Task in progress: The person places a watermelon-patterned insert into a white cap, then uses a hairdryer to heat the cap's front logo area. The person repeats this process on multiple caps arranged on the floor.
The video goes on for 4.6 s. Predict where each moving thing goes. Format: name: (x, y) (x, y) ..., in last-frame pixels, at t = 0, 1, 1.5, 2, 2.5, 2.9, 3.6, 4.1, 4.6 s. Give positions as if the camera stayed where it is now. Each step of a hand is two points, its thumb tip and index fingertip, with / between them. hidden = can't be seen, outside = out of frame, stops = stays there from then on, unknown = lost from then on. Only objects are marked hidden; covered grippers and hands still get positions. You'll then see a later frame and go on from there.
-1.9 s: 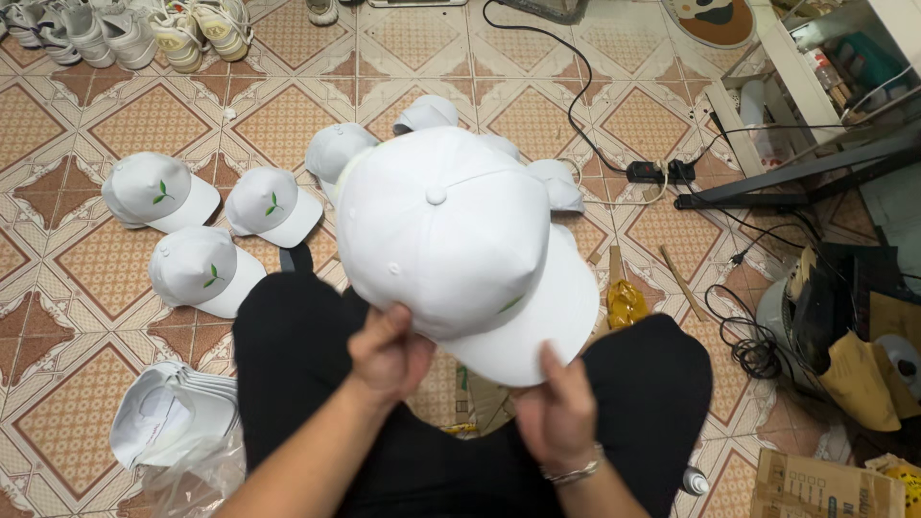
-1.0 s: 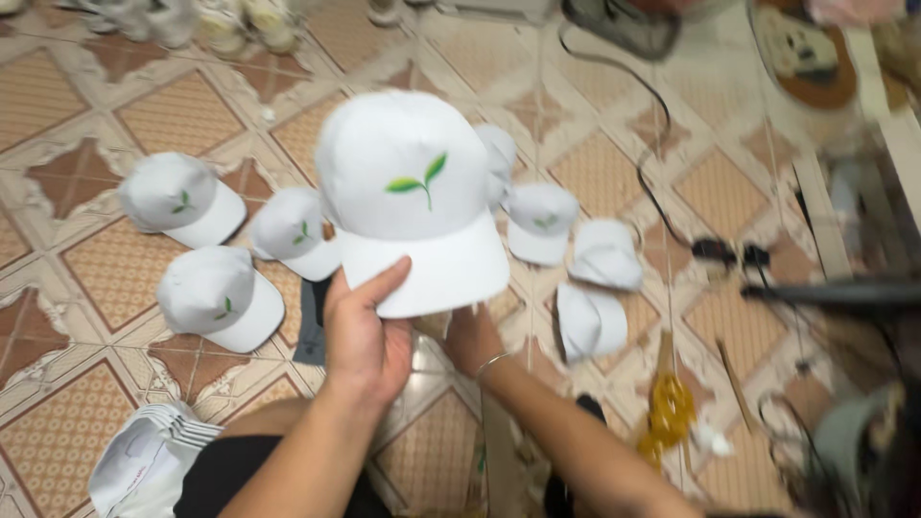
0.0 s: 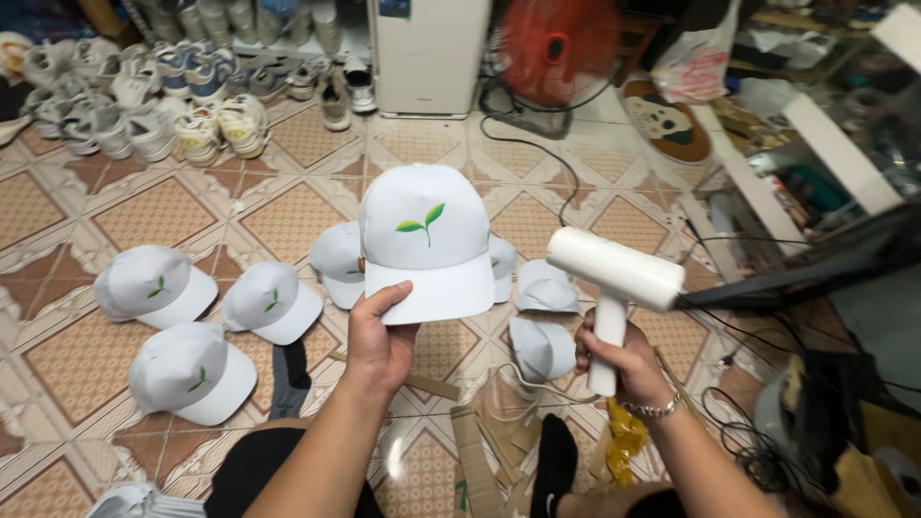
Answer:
white cap with green sprout logo: (426, 242) (498, 266) (500, 276) stops
white hairdryer-style handheld steamer: (614, 285) (652, 326) (622, 319) (602, 326) (579, 341) (571, 341) (571, 340) (587, 329) (597, 326)
left hand: (403, 285)/(407, 260) (460, 314)/(471, 282) (467, 322)/(481, 294) (475, 330)/(484, 305) (475, 333)/(484, 313) (482, 334)/(482, 311) (501, 344)/(501, 320) (500, 344)/(502, 328) (492, 339)/(492, 317)
right hand: (588, 340)/(589, 328) (611, 350)/(608, 333) (589, 352)/(595, 342) (570, 368)/(580, 351) (566, 378)/(577, 349) (556, 378)/(563, 355) (557, 383)/(560, 368) (560, 375)/(566, 364) (563, 373)/(571, 363)

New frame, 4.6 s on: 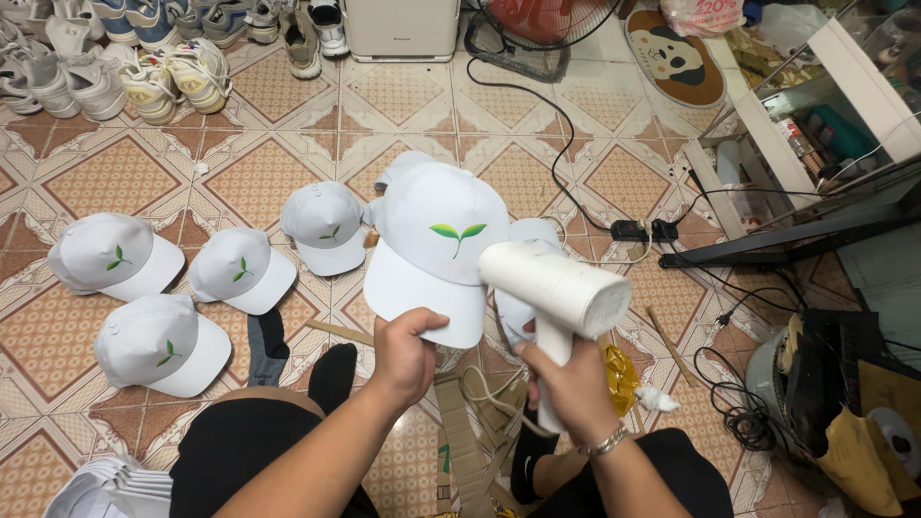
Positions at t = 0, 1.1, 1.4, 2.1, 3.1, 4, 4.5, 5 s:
white cap with green sprout logo: (439, 250) (438, 257) (439, 269) (442, 279) (440, 284) (429, 273) (428, 270) (430, 261)
white hairdryer-style handheld steamer: (554, 299) (573, 296) (568, 298) (570, 292) (562, 301) (519, 319) (538, 303) (552, 299)
left hand: (437, 317)/(439, 292) (411, 310)/(422, 276) (416, 310)/(426, 280) (420, 316)/(430, 296) (417, 322)/(427, 310) (431, 327)/(433, 308) (435, 328)/(442, 315) (427, 323)/(428, 302)
right hand: (514, 352)/(526, 340) (536, 342)/(543, 327) (534, 351)/(545, 333) (544, 344)/(550, 328) (541, 356)/(549, 330) (512, 366)/(519, 339) (511, 356)/(519, 338) (518, 350)/(526, 339)

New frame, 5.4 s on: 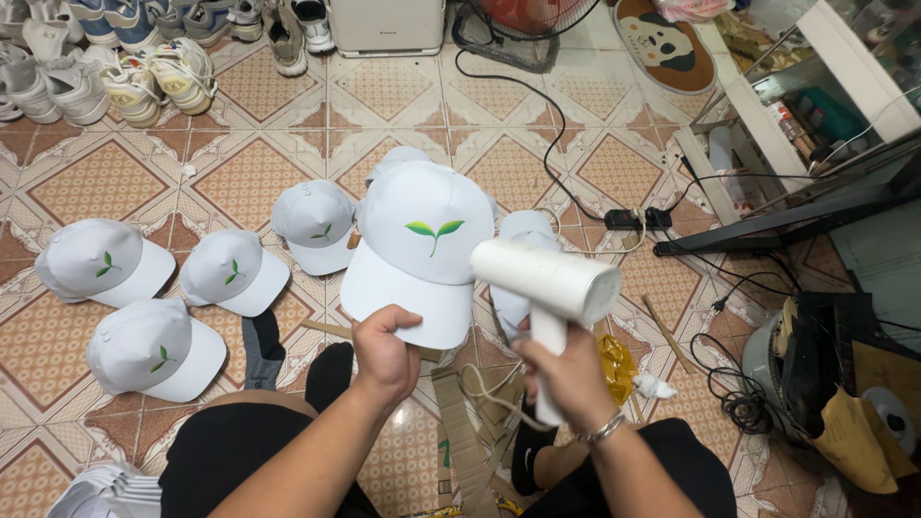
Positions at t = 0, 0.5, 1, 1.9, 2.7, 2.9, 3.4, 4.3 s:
white hairdryer-style handheld steamer: (547, 294) (547, 286) (531, 302) (514, 305) (535, 291) (529, 297) (531, 292) (525, 297)
left hand: (411, 316)/(408, 282) (408, 313)/(416, 289) (407, 312)/(416, 288) (425, 316)/(429, 294) (427, 311)/(427, 292) (427, 312)/(429, 290) (427, 313)/(430, 295) (428, 313)/(434, 299)
right hand: (514, 345)/(522, 333) (515, 342)/(523, 331) (507, 355)/(514, 339) (494, 360)/(501, 341) (506, 348)/(514, 330) stops

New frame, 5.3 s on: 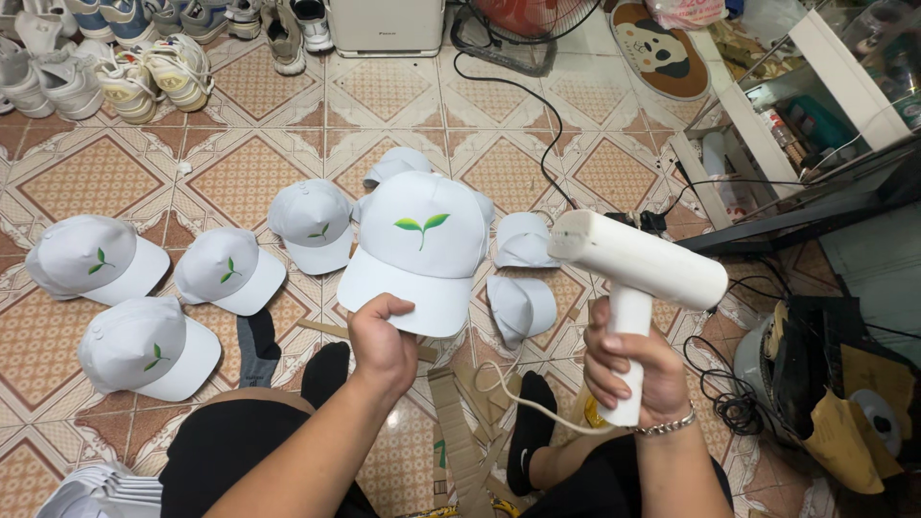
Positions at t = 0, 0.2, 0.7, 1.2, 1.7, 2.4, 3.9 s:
white cap with green sprout logo: (417, 250) (419, 252) (397, 236) (406, 236) (478, 291) (480, 286) (474, 277)
white hairdryer-style handheld steamer: (635, 276) (632, 283) (540, 323) (547, 310) (623, 263) (624, 262) (612, 275)
left hand: (403, 302)/(406, 275) (404, 300)/(408, 274) (394, 272)/(395, 251) (402, 278)/(404, 255) (443, 338)/(464, 315) (435, 327)/(452, 304) (392, 271)/(427, 262)
right hand: (613, 338)/(601, 321) (620, 358)/(604, 339) (530, 388)/(529, 357) (524, 368)/(531, 344) (516, 298)/(556, 312) (543, 289)/(577, 290) (553, 304)/(569, 303)

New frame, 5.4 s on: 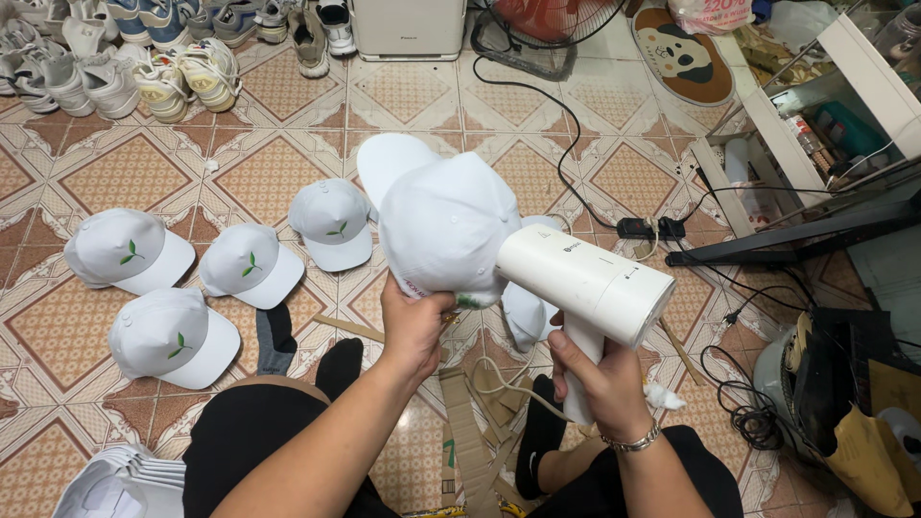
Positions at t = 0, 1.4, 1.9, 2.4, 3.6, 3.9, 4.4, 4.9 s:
white cap with green sprout logo: (439, 219) (456, 236) (459, 239) (460, 241) (464, 245) (465, 247) (465, 243) (463, 239)
white hairdryer-style handheld steamer: (584, 295) (590, 298) (602, 296) (571, 311) (567, 307) (586, 290) (573, 306) (559, 321)
left hand: (453, 300)/(433, 260) (453, 309)/(442, 267) (452, 309)/(442, 267) (449, 307)/(441, 265) (444, 310)/(443, 274) stops
right hand: (555, 337)/(560, 323) (559, 339)/(566, 330) (567, 344)/(574, 330) (551, 359)/(560, 338) (546, 354)/(554, 338) (556, 336)/(563, 334) (547, 354)/(556, 348) (546, 365)/(554, 354)

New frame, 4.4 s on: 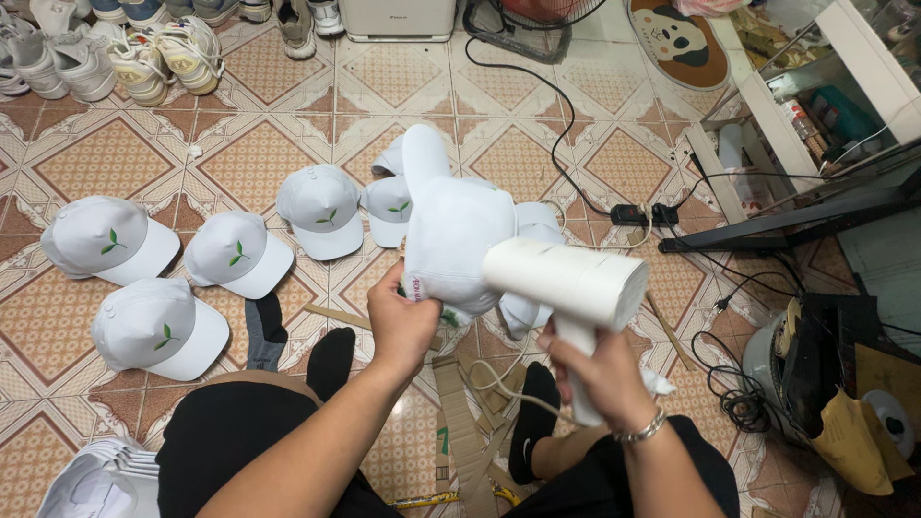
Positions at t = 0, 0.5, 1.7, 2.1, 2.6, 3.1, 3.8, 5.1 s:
white cap with green sprout logo: (456, 230) (454, 226) (432, 225) (429, 228) (422, 224) (426, 225) stops
white hairdryer-style handheld steamer: (567, 294) (553, 308) (545, 304) (534, 303) (548, 293) (562, 284) (551, 289) (540, 305)
left hand: (433, 299)/(434, 266) (436, 299)/(435, 264) (434, 298)/(422, 264) (437, 296)/(421, 270) (433, 291)/(415, 258) (433, 293)/(419, 261) (431, 291)/(420, 263) (423, 292)/(438, 273)
right hand: (541, 342)/(550, 336) (540, 353)/(548, 342) (527, 350)/(537, 326) (513, 338)/(529, 311) (516, 336)/(527, 327) (523, 330)/(534, 321) (515, 341)/(527, 329) (525, 347)/(534, 331)

